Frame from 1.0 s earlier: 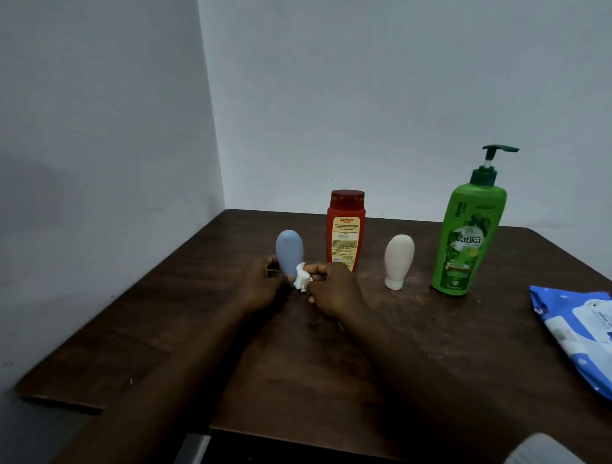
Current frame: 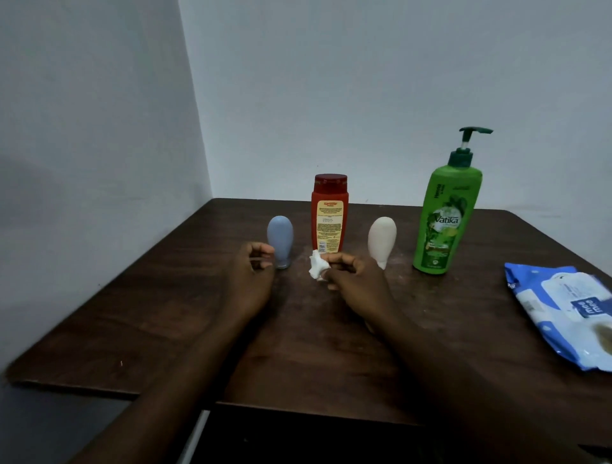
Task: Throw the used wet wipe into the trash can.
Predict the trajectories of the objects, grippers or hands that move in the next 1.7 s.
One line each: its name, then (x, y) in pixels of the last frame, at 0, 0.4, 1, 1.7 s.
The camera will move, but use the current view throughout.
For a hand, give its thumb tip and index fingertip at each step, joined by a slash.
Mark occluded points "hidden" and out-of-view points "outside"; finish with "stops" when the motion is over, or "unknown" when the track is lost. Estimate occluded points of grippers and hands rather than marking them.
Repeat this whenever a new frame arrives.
crumpled white wet wipe: (318, 265) (419, 305) (424, 319) outside
left hand: (273, 263)/(271, 250) (387, 300)/(395, 293) (413, 313)/(415, 305) (592, 429)/(603, 414)
right hand: (322, 269)/(316, 254) (424, 313)/(415, 287) (431, 326)/(426, 309) (589, 443)/(596, 422)

